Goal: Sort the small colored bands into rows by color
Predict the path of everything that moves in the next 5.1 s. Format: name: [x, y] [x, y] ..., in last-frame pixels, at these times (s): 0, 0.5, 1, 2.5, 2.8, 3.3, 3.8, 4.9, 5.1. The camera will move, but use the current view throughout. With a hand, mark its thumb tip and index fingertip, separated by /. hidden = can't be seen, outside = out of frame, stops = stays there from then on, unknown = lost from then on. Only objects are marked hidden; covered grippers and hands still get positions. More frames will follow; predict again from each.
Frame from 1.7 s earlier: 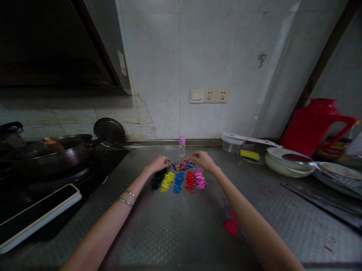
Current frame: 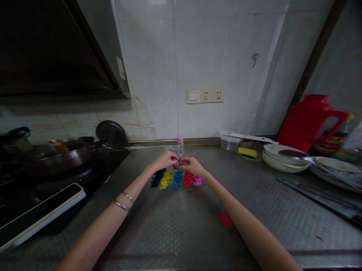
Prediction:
small blue band: [179, 161] [179, 166] [178, 171] hidden hidden hidden hidden hidden hidden
small black band: [177, 163] [171, 163] [162, 167] hidden hidden hidden hidden hidden hidden
small black band: hidden hidden hidden [191, 161] [193, 160] [195, 157] [190, 155] [169, 156] [162, 159]
left hand: [176, 161]/[178, 162] [168, 164]/[170, 165] [159, 167]/[162, 168] [152, 162]/[155, 161] [153, 161]/[154, 161] [153, 161]/[154, 161] [153, 161]/[155, 160] [168, 158]/[169, 158] [161, 160]/[162, 161]
right hand: [180, 167]/[178, 163] [181, 166]/[180, 169] [181, 174]/[178, 174] [193, 162]/[191, 162] [194, 161]/[193, 162] [197, 158]/[195, 157] [193, 156]/[190, 155] [187, 155]/[184, 155] [196, 160]/[193, 161]

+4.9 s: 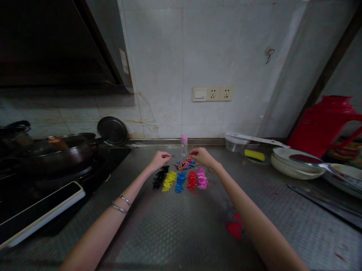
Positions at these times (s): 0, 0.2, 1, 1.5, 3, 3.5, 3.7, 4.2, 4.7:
small black band: [172, 157] [165, 159] [165, 165] hidden hidden hidden hidden hidden hidden
small black band: hidden hidden [195, 159] [172, 166] hidden hidden hidden hidden hidden
left hand: [171, 158]/[172, 159] [163, 161]/[164, 161] [163, 165]/[165, 165] [163, 164]/[165, 164] [173, 163]/[174, 163] [190, 166]/[191, 166] [192, 171]/[193, 171] [192, 171]/[193, 171] [174, 159]/[175, 160]
right hand: [191, 156]/[188, 156] [200, 162]/[197, 162] [198, 161]/[194, 160] [178, 169]/[172, 166] [202, 157]/[198, 155] [199, 164]/[195, 164] [198, 165]/[193, 164] [198, 165]/[192, 162] [199, 162]/[194, 159]

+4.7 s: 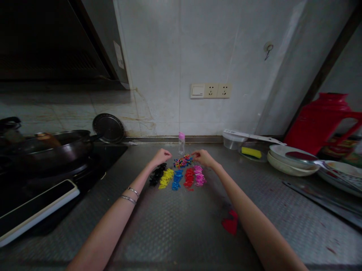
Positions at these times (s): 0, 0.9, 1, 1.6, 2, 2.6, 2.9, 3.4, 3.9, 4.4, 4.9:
left hand: [171, 157]/[172, 157] [178, 168]/[181, 167] [178, 167]/[181, 167] [179, 168]/[179, 168] [180, 169]/[179, 169] [176, 163]/[177, 164] [186, 166]/[188, 166] [185, 163]/[187, 164] [159, 151]/[159, 152] [156, 154]/[156, 155] [156, 154]/[156, 155]
right hand: [196, 159]/[191, 156] [188, 164]/[182, 164] [190, 162]/[185, 161] [195, 167]/[189, 166] [194, 167]/[189, 167] [194, 164]/[188, 164] [195, 161]/[191, 160] [194, 161]/[190, 162] [187, 166]/[183, 168] [184, 167]/[183, 167] [181, 167]/[180, 169]

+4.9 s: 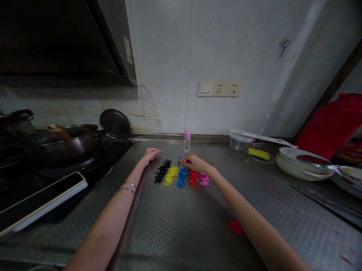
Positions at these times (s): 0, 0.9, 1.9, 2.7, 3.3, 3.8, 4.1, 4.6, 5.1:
small black band: hidden [185, 155] [179, 156] [166, 160] hidden hidden hidden hidden hidden
small black band: hidden hidden hidden hidden [197, 157] [175, 159] [165, 162] hidden hidden
small pink band: hidden hidden hidden hidden hidden hidden hidden [195, 160] [201, 167]
left hand: [161, 151]/[161, 152] [180, 154]/[180, 154] [180, 156]/[180, 158] [165, 162]/[167, 160] [160, 159]/[163, 157] [159, 158]/[162, 156] [159, 158]/[162, 156] [158, 156]/[160, 154] [164, 156]/[163, 161]
right hand: [187, 165]/[185, 167] [189, 155]/[187, 155] [196, 153]/[195, 154] [196, 163]/[196, 164] [199, 158]/[199, 161] [177, 159]/[177, 159] [167, 161]/[167, 160] [195, 161]/[195, 164] [203, 166]/[204, 169]

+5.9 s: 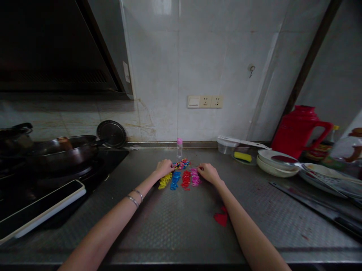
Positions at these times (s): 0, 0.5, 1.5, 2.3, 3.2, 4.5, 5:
small red band: hidden hidden hidden hidden [189, 162] [185, 170] hidden
left hand: [175, 169]/[173, 170] [170, 169]/[171, 170] [174, 169]/[175, 168] [155, 160]/[157, 163] [155, 161]/[157, 165] [156, 163]/[157, 166] [169, 163]/[171, 162]
right hand: [198, 168]/[199, 172] [199, 168]/[199, 171] [200, 169]/[200, 172] [200, 168]/[199, 170] [190, 164]/[188, 163] [185, 170]/[182, 169] [192, 167]/[191, 167]

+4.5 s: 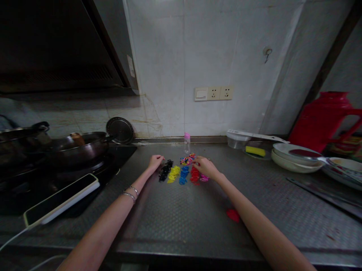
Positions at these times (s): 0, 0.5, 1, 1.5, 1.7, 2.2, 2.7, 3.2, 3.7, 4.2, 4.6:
small blue band: hidden hidden [181, 158] [181, 161] [184, 165] hidden hidden hidden hidden hidden hidden
left hand: [163, 158]/[165, 161] [176, 158]/[179, 157] [180, 159]/[181, 160] [179, 162]/[181, 162] [182, 168]/[184, 169] [170, 159]/[170, 160] [165, 156]/[165, 157] stops
right hand: [193, 164]/[191, 164] [201, 162]/[199, 162] [202, 163]/[200, 163] [203, 163]/[201, 164] [203, 164]/[201, 164] [204, 163]/[201, 164] [201, 162]/[198, 161] [196, 163]/[193, 162] [195, 157]/[193, 156] [195, 158]/[194, 159] [195, 158]/[192, 157]

